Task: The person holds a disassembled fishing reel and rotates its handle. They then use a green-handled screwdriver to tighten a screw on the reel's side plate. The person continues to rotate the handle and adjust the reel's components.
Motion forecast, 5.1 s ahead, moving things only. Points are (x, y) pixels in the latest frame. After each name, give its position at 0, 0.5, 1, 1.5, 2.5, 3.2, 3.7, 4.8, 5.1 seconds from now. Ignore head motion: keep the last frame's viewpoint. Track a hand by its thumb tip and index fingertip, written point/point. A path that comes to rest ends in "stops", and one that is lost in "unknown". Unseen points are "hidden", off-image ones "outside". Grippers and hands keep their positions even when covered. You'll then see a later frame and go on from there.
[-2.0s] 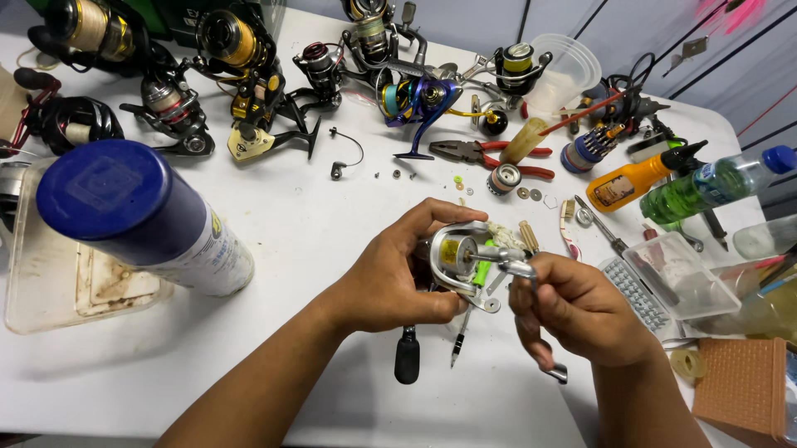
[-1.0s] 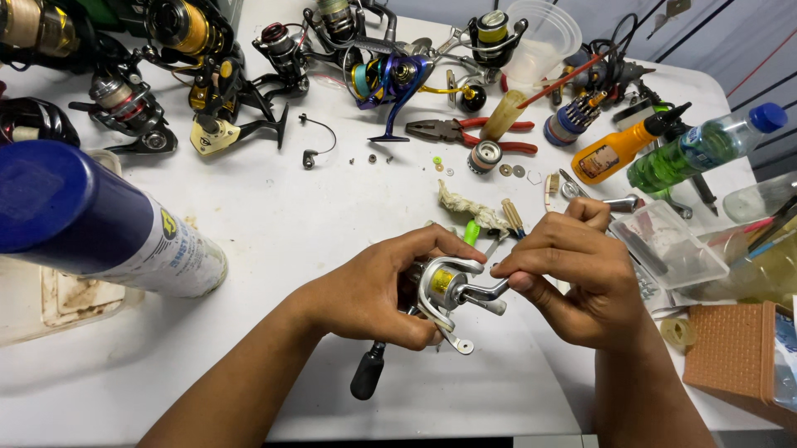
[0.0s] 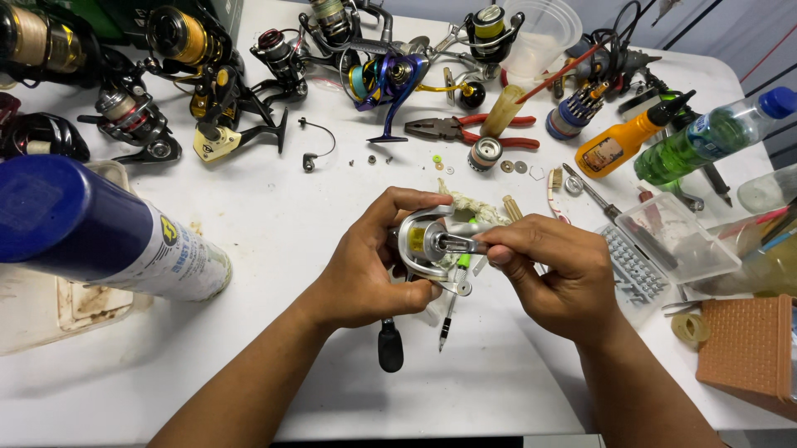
silver spinning fishing reel: (418, 243) (418, 237) (433, 261) (436, 276) (432, 300) (436, 302) (438, 295) (448, 285) (447, 284)
chrome offset ring wrench: (523, 253) (523, 257) (547, 241) (560, 242) (540, 251) (542, 248) (545, 250) (554, 244) (551, 246)
left hand: (431, 286)/(444, 206) (435, 279)/(436, 197) (433, 308)/(466, 233) (433, 322)/(474, 249) (418, 346)/(472, 289) (419, 348)/(475, 293) (425, 339)/(475, 279) (454, 263)/(477, 256) (453, 261)/(476, 251)
right hand: (492, 251)/(479, 242) (487, 251)/(475, 240) (525, 256)/(511, 257) (522, 269)/(511, 271) (491, 298)/(492, 289) (493, 299)/(491, 287) (496, 290)/(498, 281) (510, 280)/(505, 270) (508, 275)/(507, 270)

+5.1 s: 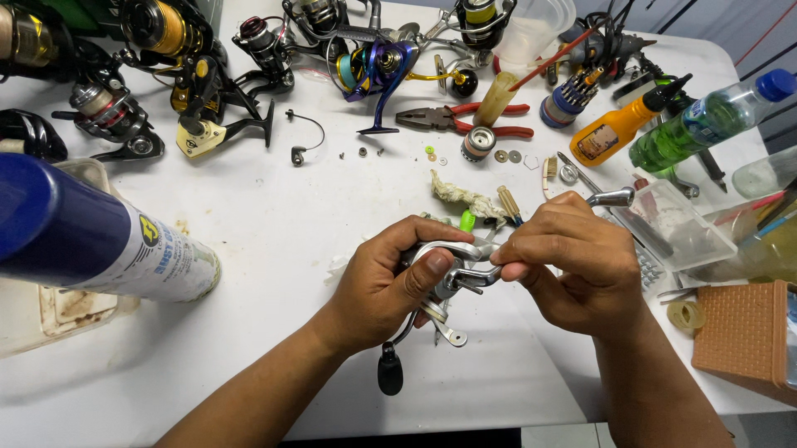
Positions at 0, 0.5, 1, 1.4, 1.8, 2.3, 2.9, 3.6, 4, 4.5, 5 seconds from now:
silver spinning fishing reel: (440, 277) (438, 277) (410, 279) (409, 277) (409, 275) (414, 267) (390, 211) (444, 249) (436, 243) (442, 239) (436, 218)
chrome offset ring wrench: (545, 236) (543, 235) (517, 248) (512, 252) (513, 247) (510, 252) (490, 242) hidden hidden hidden hidden
left hand: (446, 254)/(469, 243) (445, 256)/(462, 248) (417, 216)/(443, 256) (410, 212)/(439, 256) (412, 208)/(442, 252) (421, 202)/(441, 231) (374, 177)/(393, 179) (422, 213)/(451, 210) (402, 215)/(436, 209) (410, 215)/(437, 205) (377, 191)/(423, 196)
right hand: (502, 267)/(500, 262) (499, 270)/(496, 263) (452, 292)/(461, 271) (451, 288)/(455, 272) (449, 293)/(460, 269) (468, 280)/(471, 277) (471, 229)/(478, 233) (453, 250)/(467, 240) (437, 269)/(442, 261) (447, 259)/(451, 242) (549, 219)/(507, 269)

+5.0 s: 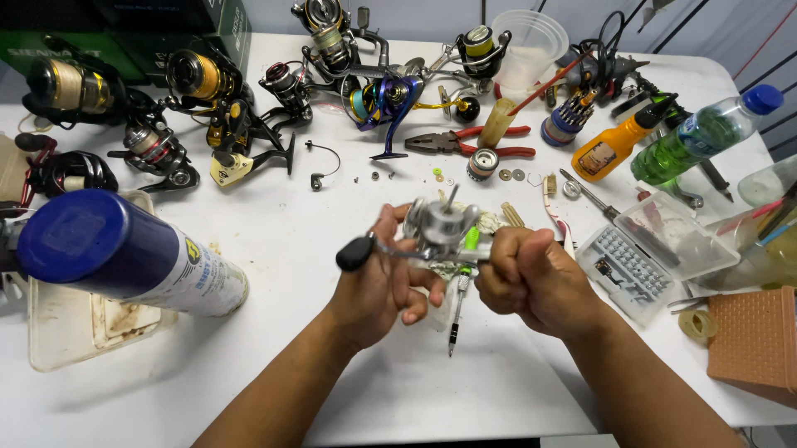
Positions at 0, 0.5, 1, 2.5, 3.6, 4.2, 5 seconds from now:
silver spinning fishing reel: (442, 233) (489, 203) (463, 234) (499, 197) (492, 202) (493, 204) (487, 207)
left hand: (387, 210)/(431, 213) (417, 221)/(421, 209) (389, 196)/(418, 197) (462, 350)/(445, 347) (413, 221)/(405, 213) (433, 298)/(431, 281) (401, 212)/(394, 206)
right hand: (546, 230)/(510, 279) (593, 205)/(551, 260) (566, 250)/(543, 305) (580, 231)/(553, 278) (573, 233)/(542, 286) (574, 230)/(544, 283) (567, 232)/(540, 287)

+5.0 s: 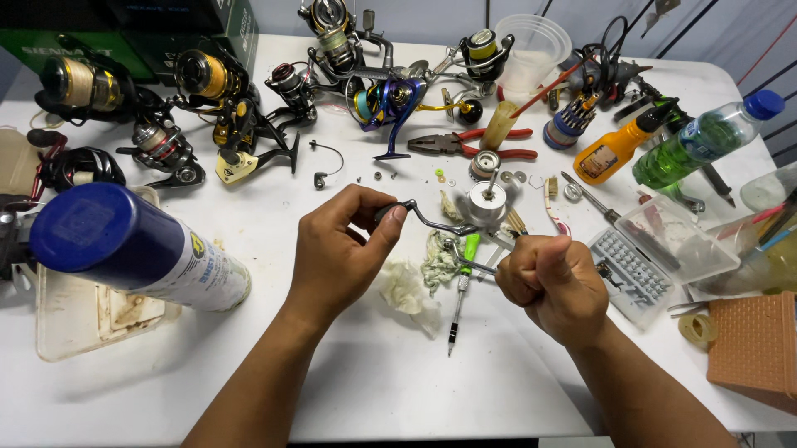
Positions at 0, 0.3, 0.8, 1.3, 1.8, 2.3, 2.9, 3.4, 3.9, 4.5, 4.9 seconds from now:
silver spinning fishing reel: (487, 207) (479, 214) (432, 240) (445, 253) (405, 224) (410, 237) (440, 281) (443, 282) (448, 292) (444, 294) (441, 286)
chrome offset ring wrench: (493, 271) (493, 271) (493, 271) (493, 271) (493, 271) (534, 240) (522, 269) (527, 269) (533, 241) (539, 242) (531, 241)
left hand: (402, 211)/(395, 205) (450, 264)/(432, 190) (454, 267)/(423, 203) (464, 286)/(434, 213) (423, 258)/(397, 191) (437, 253)/(406, 194) (443, 279)/(443, 238) (446, 272)/(448, 240) (440, 290)/(451, 249) (444, 308)/(453, 249) (444, 288)/(444, 244)
right hand: (565, 232)/(539, 287) (553, 273)/(523, 310) (501, 336)/(456, 309) (509, 291)/(493, 240) (522, 217)/(513, 213) (536, 235)/(521, 215) (524, 290)/(503, 281) (520, 291)/(499, 286) (499, 276)/(483, 260) (496, 277)/(480, 263) (489, 271)/(476, 261)

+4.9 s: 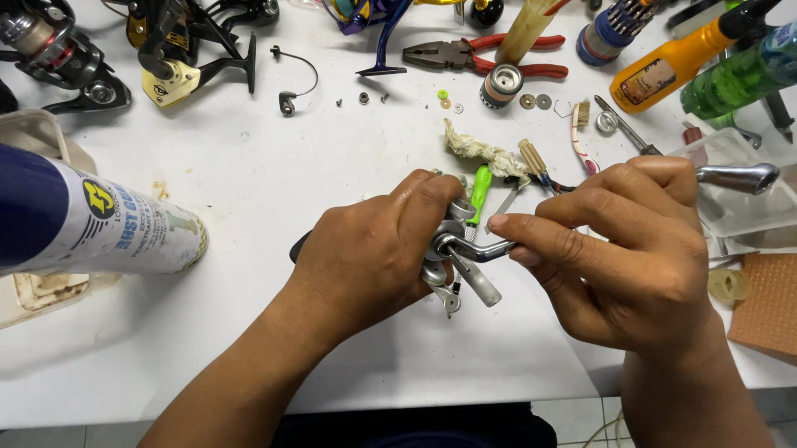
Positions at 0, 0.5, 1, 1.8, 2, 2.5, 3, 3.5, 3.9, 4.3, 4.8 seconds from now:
silver spinning fishing reel: (445, 246) (444, 242) (438, 233) (429, 231) (430, 231) (377, 180) (256, 125) (292, 109) (417, 198) (424, 201) (425, 200)
chrome offset ring wrench: (610, 214) (595, 219) (567, 215) (554, 249) (556, 251) (536, 251) (564, 201) (562, 208) (561, 208) (506, 173) (506, 173)
left hand: (447, 247)/(451, 194) (444, 252)/(449, 192) (438, 239)/(437, 187) (444, 206)/(431, 177) (446, 213)/(432, 178) (400, 174)/(365, 134) (316, 99)/(244, 75) (347, 108)/(286, 72) (450, 204)/(421, 164) (450, 214)/(427, 172) (448, 214)/(427, 173)
right hand: (515, 237)/(496, 222) (517, 239)/(499, 215) (508, 231)/(485, 212) (498, 250)/(482, 229) (499, 251)/(483, 231) (524, 227)/(511, 225) (527, 182)/(529, 170) (513, 192)/(513, 180) (511, 188)/(513, 163) (487, 173)/(481, 162) (437, 107)/(432, 101)

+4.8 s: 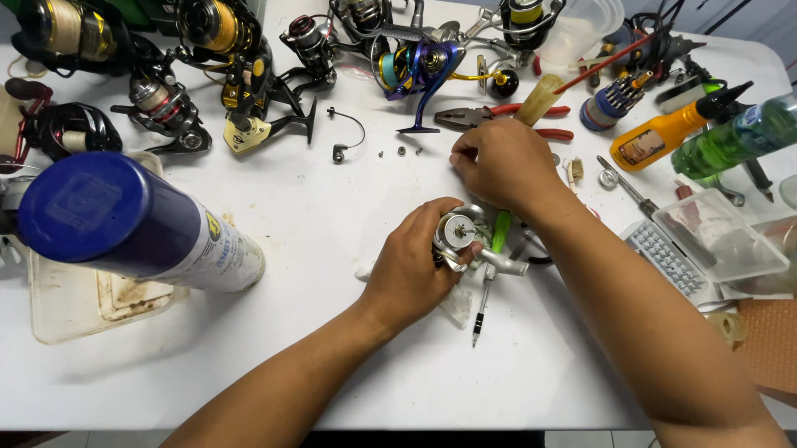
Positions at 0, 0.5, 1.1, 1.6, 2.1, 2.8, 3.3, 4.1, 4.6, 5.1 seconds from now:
silver spinning fishing reel: (457, 235) (455, 239) (467, 260) (468, 259) (468, 258) (462, 255) (461, 256) (464, 260) (466, 268) (476, 274)
tiny screw: hidden (484, 155) (496, 249) (491, 252) (510, 254) (486, 253) (486, 253) hidden hidden hidden
left hand: (477, 248)/(460, 213) (478, 247)/(458, 212) (490, 269)/(480, 223) (483, 268)/(480, 221) (493, 266)/(478, 223) (476, 269)/(470, 219) (479, 268)/(471, 220) (479, 259)/(475, 222) (475, 265)/(479, 232) (484, 273)/(488, 239)
right hand: (464, 158)/(459, 153) (493, 150)/(492, 143) (499, 276)/(515, 254) (503, 275)/(516, 250) (520, 252)/(530, 243) (491, 268)/(507, 249) (487, 266)/(504, 251) (515, 265)/(495, 252) (513, 261)/(486, 240) (506, 260)/(498, 242)

